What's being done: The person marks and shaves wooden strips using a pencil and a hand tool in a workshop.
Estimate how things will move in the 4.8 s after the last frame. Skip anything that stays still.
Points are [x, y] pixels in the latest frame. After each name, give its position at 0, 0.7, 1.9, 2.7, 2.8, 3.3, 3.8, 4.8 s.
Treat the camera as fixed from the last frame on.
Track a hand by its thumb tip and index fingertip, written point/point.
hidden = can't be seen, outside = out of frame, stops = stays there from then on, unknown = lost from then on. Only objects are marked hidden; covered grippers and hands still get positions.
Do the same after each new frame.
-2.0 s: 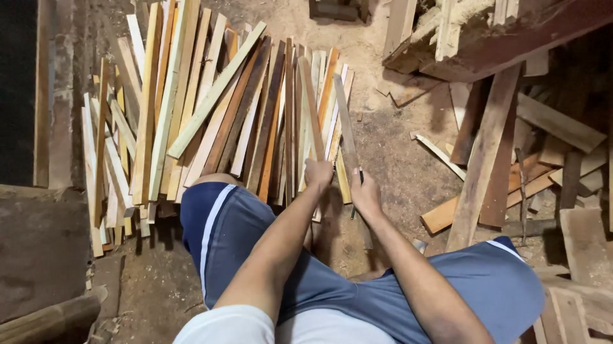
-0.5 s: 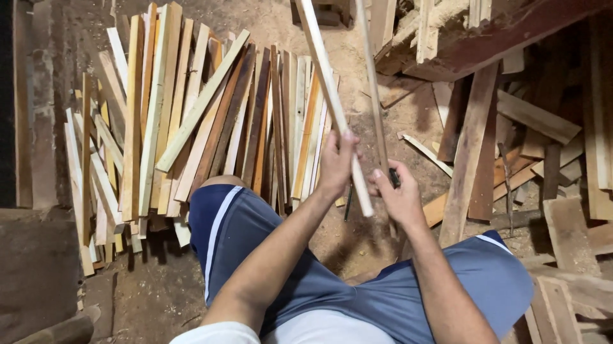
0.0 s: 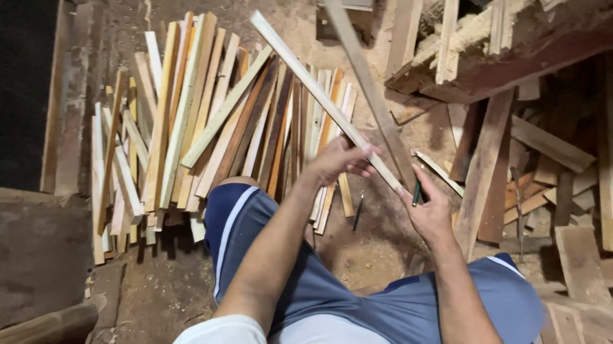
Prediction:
grey-brown wooden template stick with end stop: [375, 103] [325, 113] [355, 136] [359, 144] [357, 140] [322, 122] [294, 120] [290, 119]
dark green pencil: [418, 188] [400, 195] [361, 83] [375, 101] [374, 108] [389, 152] [401, 161] [465, 157]
brown wooden strip with pale edge: [330, 107] [332, 108] [362, 132] [365, 136] [362, 134] [329, 115] [299, 109] [295, 106]
left hand: [372, 148]/[369, 142] [382, 172]/[377, 153] [392, 201]/[394, 192] [394, 207]/[393, 196] [395, 205]/[392, 194] [377, 180]/[379, 159] [364, 160]/[358, 138] [359, 158]/[359, 140]
right hand: [397, 192]/[412, 167] [385, 195]/[393, 177] [356, 65]/[341, 62] [359, 81]/[346, 88] [362, 95]/[351, 104] [375, 139]/[362, 143] [382, 150]/[374, 151] [457, 144]/[443, 142]

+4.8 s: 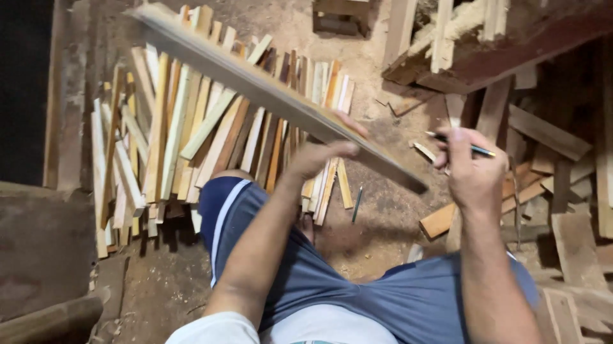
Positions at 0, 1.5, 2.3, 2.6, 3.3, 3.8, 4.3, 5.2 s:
grey-brown wooden template stick with end stop: [287, 110] [278, 100] [350, 94] [333, 86] [417, 154] [461, 193] [478, 191] [452, 185]
dark green pencil: [463, 144] [451, 175] [387, 187] [390, 186] [440, 226] [516, 197] [502, 197] [479, 197]
brown wooden strip with pale edge: [292, 97] [285, 88] [343, 113] [356, 114] [458, 185] [548, 172] [539, 177] [519, 165]
left hand: [357, 147]/[356, 130] [337, 127]/[327, 106] [352, 116]/[353, 111] [361, 119]/[364, 112] [412, 183]/[414, 158] [449, 212]/[455, 191] [466, 207]/[469, 187] [442, 202]/[448, 184]
right hand: [454, 131]/[440, 130] [442, 165]/[434, 167] [373, 183]/[373, 173] [367, 185]/[379, 171] [434, 220]/[438, 216] [514, 194]/[518, 201] [497, 210]/[498, 215] [471, 199]/[479, 204]

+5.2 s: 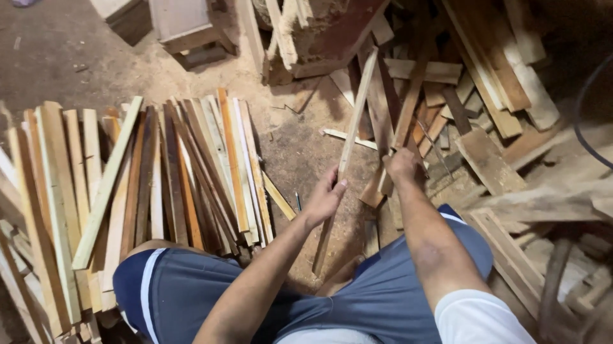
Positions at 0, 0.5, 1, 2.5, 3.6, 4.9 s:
grey-brown wooden template stick with end stop: [345, 162] [358, 169] [355, 169] [337, 165] [258, 179] [181, 130]
dark green pencil: [391, 153] hidden hidden [370, 165] [287, 202] [284, 180]
brown wooden strip with pale edge: [407, 110] [436, 133] [424, 135] [404, 132] stops
orange wooden strip with pale edge: [233, 160] [233, 160] [233, 160] [233, 160] [229, 158] [183, 162]
left hand: [343, 182]/[343, 163] [355, 189]/[355, 169] [352, 190]/[352, 170] [336, 189]/[335, 172] [245, 213]/[235, 209] [242, 175]/[248, 170]
right hand: [385, 158]/[395, 158] [408, 184]/[420, 184] [407, 190]/[412, 190] [362, 162]/[365, 161] [271, 212]/[279, 195] [273, 198]/[268, 169]

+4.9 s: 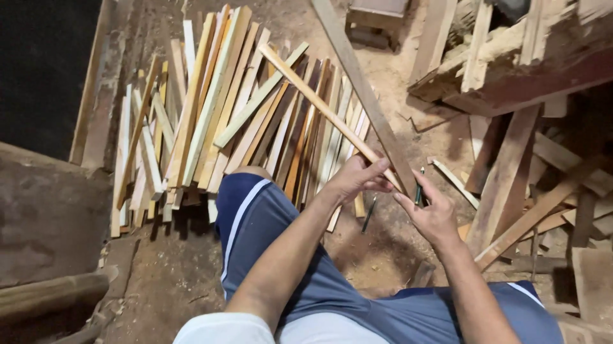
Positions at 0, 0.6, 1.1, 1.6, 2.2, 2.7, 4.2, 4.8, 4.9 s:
grey-brown wooden template stick with end stop: [364, 94] [333, 123] [334, 130] [338, 159] [342, 163] [351, 165] [333, 140] stops
dark green pencil: [420, 188] [412, 207] [411, 208] [377, 141] [346, 131] [355, 124] [423, 210] stops
orange wooden strip with pale edge: [331, 118] [339, 117] [339, 123] [343, 149] [346, 154] [356, 158] [338, 133] stops
left hand: [387, 161]/[383, 159] [392, 182]/[385, 164] [388, 181]/[383, 163] [406, 216]/[404, 203] [409, 224]/[409, 217] [411, 229]/[411, 223] [400, 189]/[397, 175] [400, 194]/[397, 175] [401, 196]/[397, 175]
right hand: [397, 197]/[412, 171] [398, 214]/[406, 194] [399, 214]/[405, 196] [367, 128]/[357, 125] [329, 124]/[320, 124] [338, 115]/[330, 116] [405, 211]/[413, 200] stops

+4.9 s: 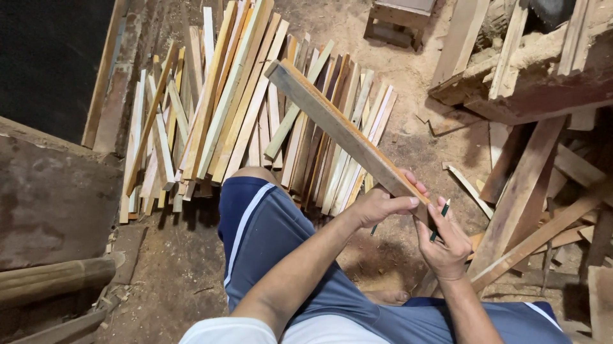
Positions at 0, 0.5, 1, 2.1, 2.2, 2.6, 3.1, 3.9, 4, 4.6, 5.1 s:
grey-brown wooden template stick with end stop: [349, 141] [358, 146] [395, 158] [395, 159] [397, 162] [401, 163] [362, 139] [349, 126] [345, 121] [349, 128] [392, 157]
dark green pencil: [440, 220] [455, 218] [417, 113] [441, 121] [435, 102] [442, 103] [440, 196] [449, 198] [442, 198] [470, 186] [426, 86]
orange wooden strip with pale edge: [355, 134] [364, 139] [404, 154] [402, 154] [406, 157] [410, 159] [371, 133] [359, 118] [355, 113] [358, 121] [401, 152]
left hand: [418, 201]/[414, 180] [416, 205]/[414, 185] [432, 248]/[428, 245] [423, 239]/[429, 224] [423, 247]/[425, 238] [426, 247]/[430, 239] [413, 209]/[417, 187] [408, 184]/[406, 165] [405, 182]/[403, 162] [406, 184]/[405, 163] [414, 236]/[412, 224]
right hand: [423, 219]/[431, 210] [440, 212]/[454, 197] [413, 102]/[403, 94] [433, 104]/[416, 104] [429, 88]/[415, 84] [439, 83]/[420, 84] [433, 184]/[419, 186] [441, 186]/[429, 186] [434, 186]/[422, 187] [464, 171]/[450, 172] [417, 80]/[409, 69]

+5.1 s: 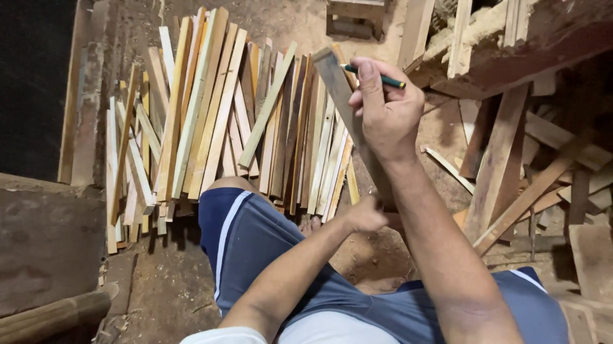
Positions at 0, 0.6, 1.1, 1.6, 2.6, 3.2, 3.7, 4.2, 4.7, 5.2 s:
grey-brown wooden template stick with end stop: [366, 148] [306, 112] [334, 113] [413, 127] [391, 142] [393, 123] [431, 148] [439, 153] [438, 178] [385, 139]
dark green pencil: [374, 76] [437, 196] [415, 198] [430, 206] [411, 201] [408, 213] [434, 243] hidden hidden hidden
orange wooden strip with pale edge: [374, 142] [316, 102] [343, 111] [376, 139] [394, 143] [409, 145] [461, 171] [513, 195] [528, 178] [529, 181]
left hand: [397, 222]/[395, 210] [370, 162]/[367, 143] [384, 153]/[380, 142] [397, 170]/[392, 157] [404, 168]/[400, 148] [386, 150]/[395, 146] [411, 171]/[416, 189] [420, 192]/[423, 192] [418, 201]/[423, 208] [380, 165]/[390, 180]
right hand: [363, 73]/[356, 63] [432, 189]/[420, 190] [394, 206]/[404, 184] [408, 203]/[416, 190] [383, 208]/[397, 203] [386, 208]/[403, 207] [414, 224]/[431, 225] [475, 207]/[488, 214] [485, 203]/[504, 206] [405, 186]/[403, 186]

